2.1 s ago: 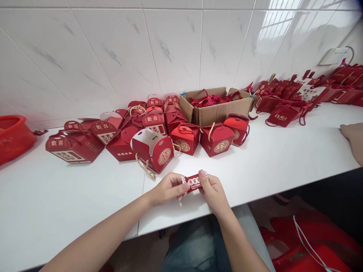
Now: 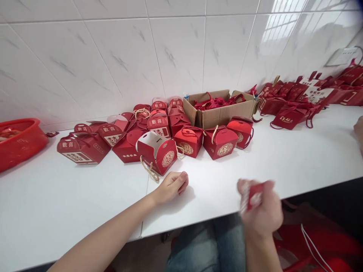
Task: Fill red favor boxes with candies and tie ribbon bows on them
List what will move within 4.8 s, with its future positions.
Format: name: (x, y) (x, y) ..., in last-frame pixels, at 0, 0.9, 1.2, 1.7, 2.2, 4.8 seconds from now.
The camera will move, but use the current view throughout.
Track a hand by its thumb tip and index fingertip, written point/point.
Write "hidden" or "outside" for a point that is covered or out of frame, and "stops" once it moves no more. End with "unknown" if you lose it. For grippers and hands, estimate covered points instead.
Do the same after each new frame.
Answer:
red candy packet with white lettering: (255, 196) (196, 182) (194, 182) (193, 178) (199, 176) (192, 170)
red favor box with gold rope handle: (158, 153) (158, 153) (158, 153) (158, 153) (158, 153) (192, 188)
left hand: (187, 172)/(180, 191) (191, 176)/(189, 189) (189, 172)/(180, 189) (189, 167)/(179, 184) (165, 166)/(164, 174) (189, 207)/(188, 176)
right hand: (242, 185)/(231, 182) (205, 174)/(194, 193) (205, 174)/(199, 195) (201, 175)/(204, 193) (209, 175)/(200, 189) unknown

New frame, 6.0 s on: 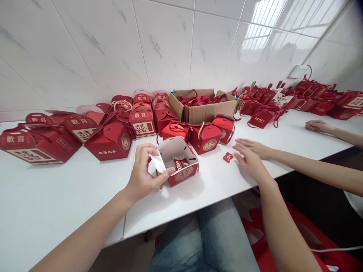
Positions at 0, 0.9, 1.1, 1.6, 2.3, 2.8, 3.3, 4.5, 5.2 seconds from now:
red favor box with gold rope handle: (178, 162) (178, 163) (177, 162) (177, 164) (173, 168) (178, 173) (175, 181) (175, 167) (170, 163)
small red wrapped candy: (228, 157) (228, 158) (228, 158) (223, 163) (168, 176) (168, 176) hidden hidden hidden
left hand: (170, 167)/(159, 156) (169, 167)/(156, 159) (169, 167)/(156, 159) (170, 169)/(159, 158) (177, 182)/(163, 164) (172, 189)/(164, 168) (167, 176)/(180, 163) (167, 185)/(174, 165) (167, 185)/(175, 166)
right hand: (237, 154)/(230, 148) (228, 161)/(226, 153) (233, 161)/(231, 156) (229, 162)/(231, 156) (191, 190)/(179, 179) (197, 158)/(191, 160) (184, 164)/(176, 159) (204, 99)/(200, 97) unknown

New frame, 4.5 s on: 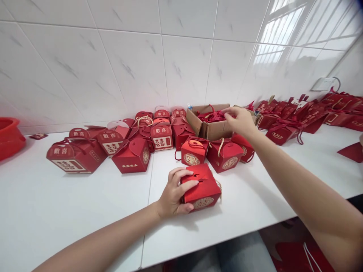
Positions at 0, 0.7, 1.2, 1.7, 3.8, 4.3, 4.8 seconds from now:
red satin ribbon: hidden hidden (226, 100) (253, 160) (350, 198) (293, 176) (257, 187)
left hand: (192, 207)/(198, 184) (193, 208)/(199, 186) (194, 207)/(199, 185) (195, 200)/(199, 181) (195, 196)/(200, 179) stops

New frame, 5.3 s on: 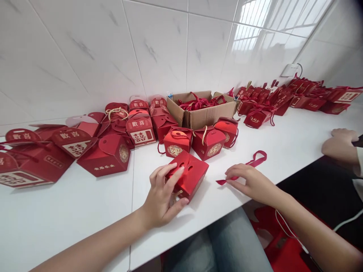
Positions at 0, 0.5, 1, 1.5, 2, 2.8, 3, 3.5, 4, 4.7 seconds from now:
red satin ribbon: (250, 164) (239, 168) (234, 166) (220, 170) (206, 166) (211, 175) (193, 167) (190, 167) (187, 166) (182, 160)
left hand: (184, 198)/(183, 171) (182, 180)/(188, 165) (189, 177)/(194, 166) (189, 171)/(194, 172) (184, 161)/(188, 163) (173, 167)/(169, 160) (169, 164)/(168, 154) (173, 165)/(171, 154) (177, 155)/(172, 165) (118, 118)/(127, 123)
right hand: (229, 180)/(228, 183) (219, 170)/(217, 170) (212, 170)/(211, 176) (204, 172)/(200, 175) (200, 155)/(193, 151) (191, 150)/(194, 159) (191, 162)/(194, 170) (190, 164)/(194, 172) (188, 162)/(192, 171) (238, 182)/(224, 182)

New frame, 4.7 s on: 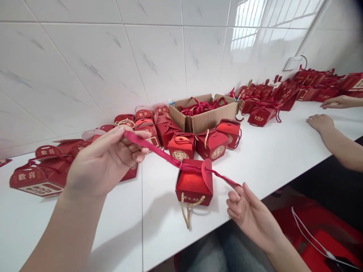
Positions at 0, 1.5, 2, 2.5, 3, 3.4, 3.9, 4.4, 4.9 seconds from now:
red favor box with gold rope handle: (195, 182) (195, 182) (195, 182) (202, 197) (204, 202) (208, 207) (211, 210) (218, 222) (217, 233)
red satin ribbon: (184, 165) (191, 180) (197, 190) (210, 184) (213, 185) (215, 187) (211, 159) (208, 154) (203, 147)
left hand: (125, 132)/(133, 137) (112, 93)/(122, 94) (158, 95)/(150, 83) (191, 88)/(173, 55) (189, 80)/(171, 67) (196, 77)/(177, 68) (203, 80)/(190, 80) (200, 84)/(160, 18) (199, 94)/(180, 19)
right hand: (242, 184)/(229, 184) (231, 133)/(234, 129) (247, 105)/(244, 116) (254, 78)/(241, 97) (241, 71)/(227, 84) (220, 75)/(214, 86) (200, 95)/(195, 101) (198, 97)/(194, 107) (192, 87)/(190, 97)

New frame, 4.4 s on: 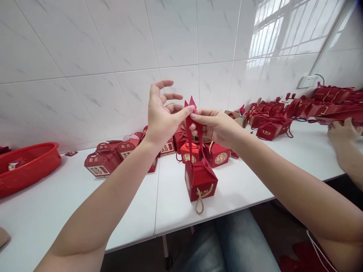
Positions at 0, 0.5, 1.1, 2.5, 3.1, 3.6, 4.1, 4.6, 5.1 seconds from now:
red favor box with gold rope handle: (201, 181) (198, 181) (194, 183) (195, 178) (203, 182) (201, 184) stops
red satin ribbon: (195, 141) (194, 139) (190, 138) (194, 170) (202, 171) (199, 178) (203, 173) (210, 169) (207, 165)
left hand: (195, 110)/(179, 88) (194, 115)/(185, 91) (186, 120)/(191, 117) (135, 185)/(134, 181) (144, 170)/(143, 167) (171, 169)/(172, 165) (198, 178)/(195, 170) (210, 163)/(208, 167) (204, 160)/(207, 160)
right hand: (191, 117)/(191, 120) (191, 111)/(191, 116) (195, 128)/(192, 129) (246, 162)/(248, 168) (276, 165)/(283, 169) (237, 174)/(231, 168) (217, 171)/(214, 177) (209, 166)/(209, 164) (210, 165)/(206, 160)

